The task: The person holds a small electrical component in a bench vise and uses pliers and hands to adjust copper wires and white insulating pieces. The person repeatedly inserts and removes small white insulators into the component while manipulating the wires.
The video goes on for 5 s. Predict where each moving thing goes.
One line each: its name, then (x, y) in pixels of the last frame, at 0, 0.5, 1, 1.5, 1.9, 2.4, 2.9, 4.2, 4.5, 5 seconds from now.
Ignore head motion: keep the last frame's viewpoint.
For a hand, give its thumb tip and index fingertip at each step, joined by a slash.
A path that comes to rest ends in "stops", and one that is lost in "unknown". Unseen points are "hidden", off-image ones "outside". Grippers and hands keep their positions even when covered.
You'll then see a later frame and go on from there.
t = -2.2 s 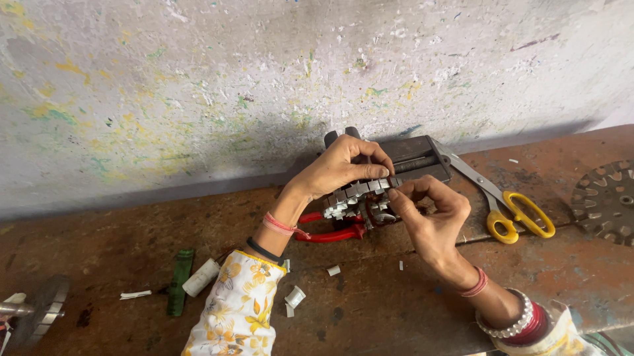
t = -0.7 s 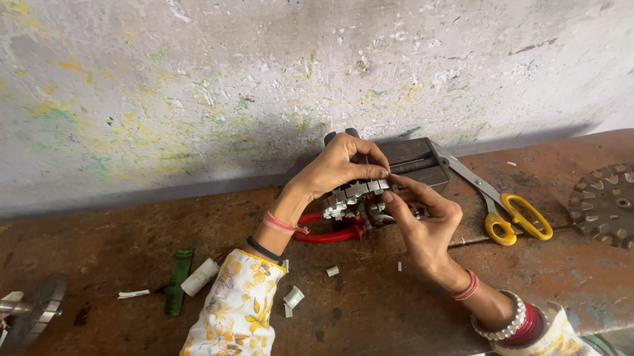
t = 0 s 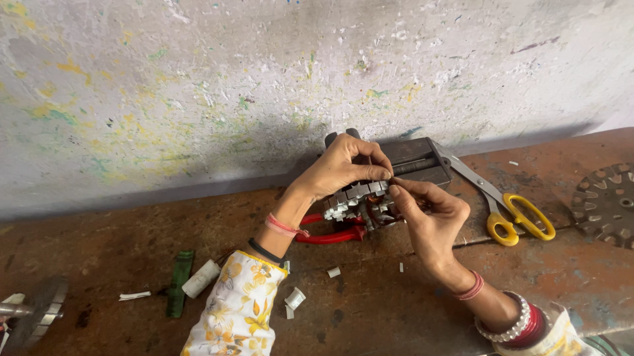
copper wire coil: (390, 185) (392, 184) (389, 184) (387, 186) (385, 189) (384, 191) (380, 196) (379, 201) stops
slotted metal motor stator: (358, 200) (358, 199) (360, 197) (361, 197) (362, 197) (362, 198) (363, 198) (370, 191) stops
left hand: (388, 178)/(390, 174) (387, 178)/(391, 173) (386, 176)/(390, 173) (383, 177)/(386, 175) (383, 175)/(392, 171) (377, 175)/(385, 174) (376, 175)/(381, 169) (370, 203)/(376, 175) stops
right hand: (397, 188)/(397, 181) (399, 189)/(401, 197) (393, 197)/(395, 206) (393, 196)/(395, 202) (394, 197)/(395, 205) (392, 197)/(395, 206) (393, 199)/(397, 213) (387, 211)/(394, 220) (385, 214)/(397, 224) (386, 216)/(391, 229)

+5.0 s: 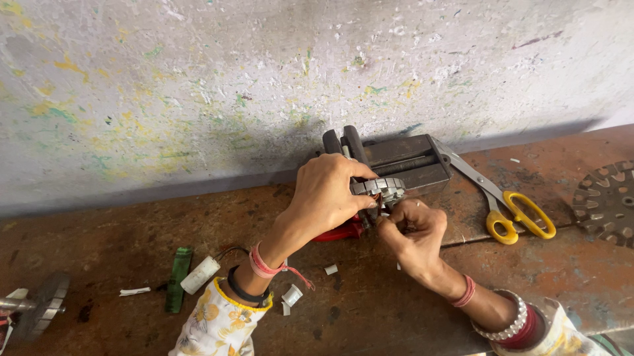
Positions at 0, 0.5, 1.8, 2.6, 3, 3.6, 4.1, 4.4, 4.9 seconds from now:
left hand: (374, 204)/(374, 177) (373, 202)/(374, 178) (373, 204)/(372, 178) (375, 202)/(372, 179) (374, 202)/(371, 180) (376, 204)/(371, 177) (375, 203)/(365, 143) (359, 184)/(354, 173) (344, 198)/(348, 171)
right hand: (387, 215)/(393, 229) (380, 207)/(385, 214) (383, 216)/(386, 237) (367, 224)/(366, 218) (375, 230)/(369, 232) (374, 219)/(368, 239) (370, 218)/(366, 239) (368, 222)/(369, 242) (366, 225)/(367, 243)

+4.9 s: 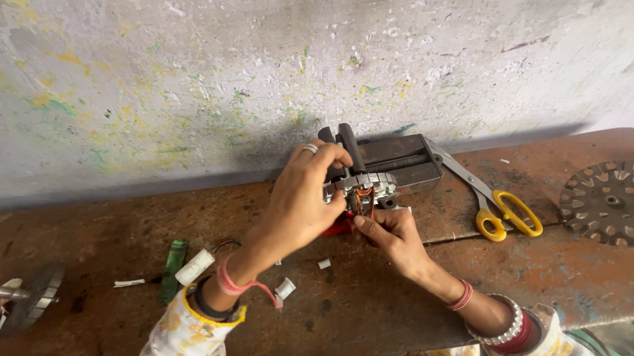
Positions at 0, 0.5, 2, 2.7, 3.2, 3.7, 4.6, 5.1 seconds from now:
left hand: (339, 192)/(344, 165) (344, 194)/(350, 162) (342, 192)/(337, 175) (346, 193)/(343, 177) (346, 193)/(344, 178) (353, 208)/(352, 168) (353, 195)/(347, 178) (364, 208)/(366, 161)

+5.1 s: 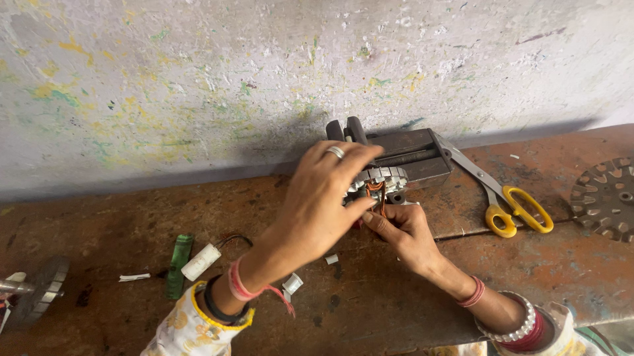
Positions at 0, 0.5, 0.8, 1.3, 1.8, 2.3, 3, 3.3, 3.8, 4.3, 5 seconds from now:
copper wire coil: (377, 197) (387, 208) (393, 216) (403, 229) (382, 202) (378, 207) (380, 214) (380, 212) (389, 222) (376, 221) (375, 216)
left hand: (373, 202)/(374, 154) (371, 211)/(371, 208) (374, 204)/(374, 202) (401, 216)/(400, 214) (394, 246)/(395, 236) (397, 258)/(400, 247) (395, 267)/(391, 257) (396, 274)/(391, 258) (384, 221)/(389, 217) (368, 183)/(366, 145) (366, 186)/(368, 155)
right hand: (369, 217)/(365, 228) (367, 223)/(375, 235) (377, 243)/(384, 241) (407, 212)/(396, 213) (401, 218)/(392, 212) (391, 235)/(390, 246) (388, 205)/(383, 207) (390, 199)/(381, 208) (391, 193)/(399, 182) (378, 189)/(379, 181) (383, 191)/(384, 180)

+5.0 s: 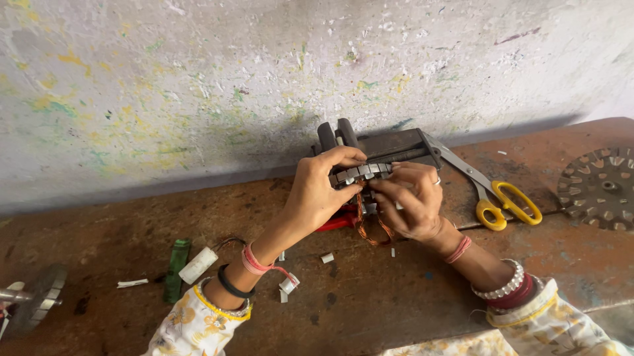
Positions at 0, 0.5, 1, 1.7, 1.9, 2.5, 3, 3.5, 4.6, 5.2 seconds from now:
copper wire coil: (371, 217) (366, 214) (369, 223) (371, 217) (370, 219) (378, 226) (385, 197) (391, 192) (386, 167) (386, 166)
slotted metal motor stator: (361, 177) (363, 182) (365, 189) (368, 181) (373, 180) (378, 178) (365, 178) stops
left hand: (360, 188)/(361, 158) (362, 188)/(363, 164) (368, 206)/(369, 168) (368, 189)/(367, 163) (371, 191)/(372, 164) (377, 206)/(367, 204) (378, 200)/(374, 198) (379, 198)/(366, 194) (399, 232)/(375, 183) (390, 221)/(375, 185)
right hand: (377, 192)/(378, 181) (370, 209)/(387, 204) (376, 202)/(380, 201) (378, 204)/(383, 200) (379, 203)/(383, 202) (385, 225)/(381, 230) (413, 190)/(402, 202) (412, 194)/(397, 180) (367, 163)/(364, 161) (369, 168)/(361, 168)

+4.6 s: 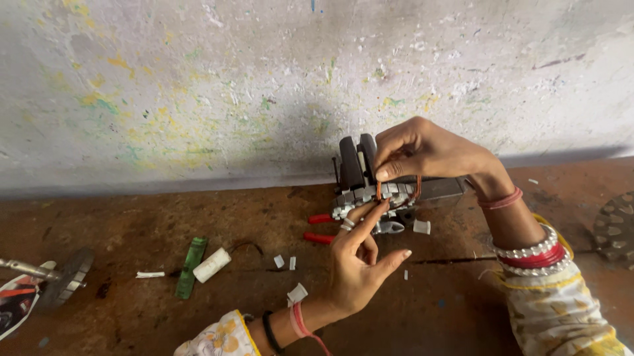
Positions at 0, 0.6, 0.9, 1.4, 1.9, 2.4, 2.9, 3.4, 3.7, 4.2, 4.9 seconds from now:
copper wire coil: (398, 185) (399, 184) (402, 187) (401, 187) (402, 180) (401, 180) (399, 178) (399, 176) (395, 176) (391, 171) (395, 169)
slotted metal motor stator: (372, 199) (372, 199) (372, 199) (383, 192) (382, 190) (380, 189) (371, 200) stops
left hand: (406, 254)/(386, 201) (397, 241)/(386, 202) (388, 220)/(386, 214) (395, 191)/(376, 148) (391, 192)/(372, 151) (390, 193)/(378, 171) (378, 173)/(375, 166) (383, 183)/(380, 179) (378, 186)/(379, 182) (375, 185)/(378, 183) (377, 188)/(376, 187)
right hand: (380, 179)/(377, 177) (380, 185)/(372, 183) (382, 184)/(373, 183) (385, 177)/(374, 173) (384, 177)/(374, 174) (382, 174)/(375, 169) (385, 166)/(380, 161) (400, 158)/(390, 145) (379, 205)/(400, 194) (377, 204)/(390, 198) (372, 204)/(390, 196)

